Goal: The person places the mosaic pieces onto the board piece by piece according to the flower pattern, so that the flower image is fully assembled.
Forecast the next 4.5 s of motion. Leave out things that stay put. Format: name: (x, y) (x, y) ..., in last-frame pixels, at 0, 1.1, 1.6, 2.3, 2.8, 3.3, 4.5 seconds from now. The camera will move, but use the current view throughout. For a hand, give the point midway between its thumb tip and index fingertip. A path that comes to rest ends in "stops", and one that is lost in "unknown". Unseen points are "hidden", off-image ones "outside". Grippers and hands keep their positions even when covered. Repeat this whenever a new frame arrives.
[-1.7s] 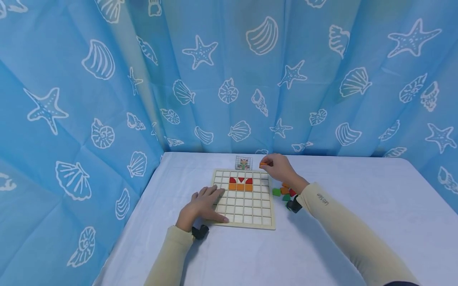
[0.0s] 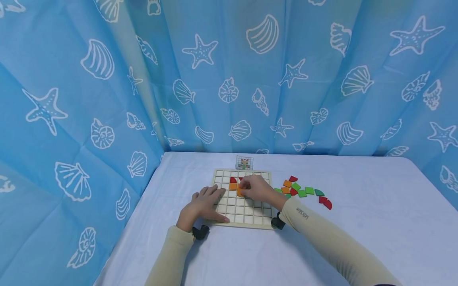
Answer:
right hand: (242, 189) (243, 192) (252, 185) (282, 180) (288, 191) (285, 197) (285, 198)

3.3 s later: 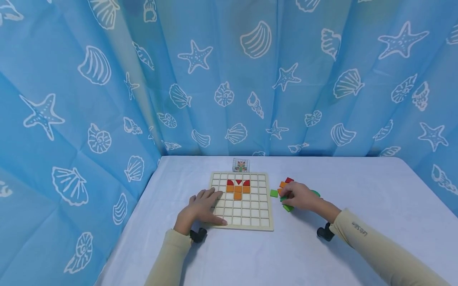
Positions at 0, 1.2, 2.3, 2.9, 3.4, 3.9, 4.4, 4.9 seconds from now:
dark green quarter-circle tile: (283, 199) (284, 198) (259, 187) (240, 192) (229, 193) stops
right hand: (281, 198) (281, 199) (260, 186) (243, 190) (233, 192) stops

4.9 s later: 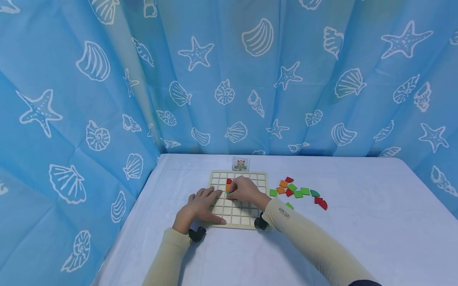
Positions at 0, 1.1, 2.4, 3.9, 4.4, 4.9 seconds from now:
right hand: (232, 194) (233, 193) (256, 188) (310, 187) (311, 191) (311, 187)

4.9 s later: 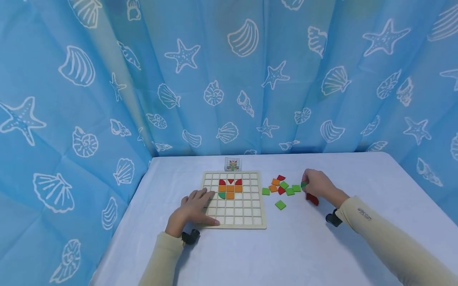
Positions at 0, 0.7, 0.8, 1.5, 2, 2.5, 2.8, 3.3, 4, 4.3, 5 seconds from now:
dark green quarter-circle tile: (303, 185) (284, 173) (281, 173) (262, 176) (247, 187) (240, 196) stops
right hand: (302, 184) (281, 174) (279, 173) (262, 175) (249, 182) (242, 190) (241, 192) (241, 193) (241, 193) (241, 190) (260, 178)

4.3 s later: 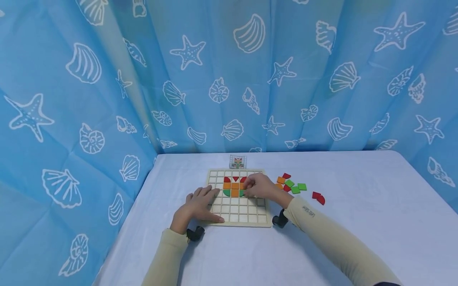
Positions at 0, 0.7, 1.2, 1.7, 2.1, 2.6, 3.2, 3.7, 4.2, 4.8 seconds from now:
light green square tile: (286, 204) (286, 204) (286, 204) (286, 204) (286, 204) (285, 203) (287, 202) (272, 190) (256, 183) (237, 195)
right hand: (246, 189) (265, 176) (280, 181) (285, 191) (284, 200) (283, 202) (285, 201) (272, 189) (255, 182) (240, 192)

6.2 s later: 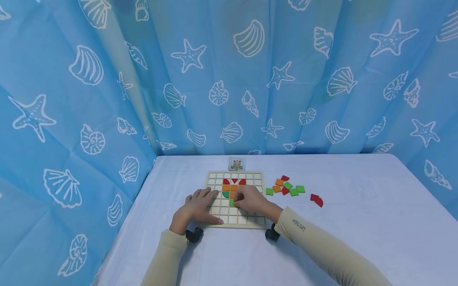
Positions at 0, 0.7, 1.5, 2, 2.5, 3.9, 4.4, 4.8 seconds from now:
red quarter-circle tile: (285, 178) (285, 178) (285, 178) (285, 178) (285, 178) (286, 177) (284, 166) (272, 167)
right hand: (237, 201) (236, 200) (250, 197) (266, 187) (280, 177) (285, 176) (280, 167) (270, 168)

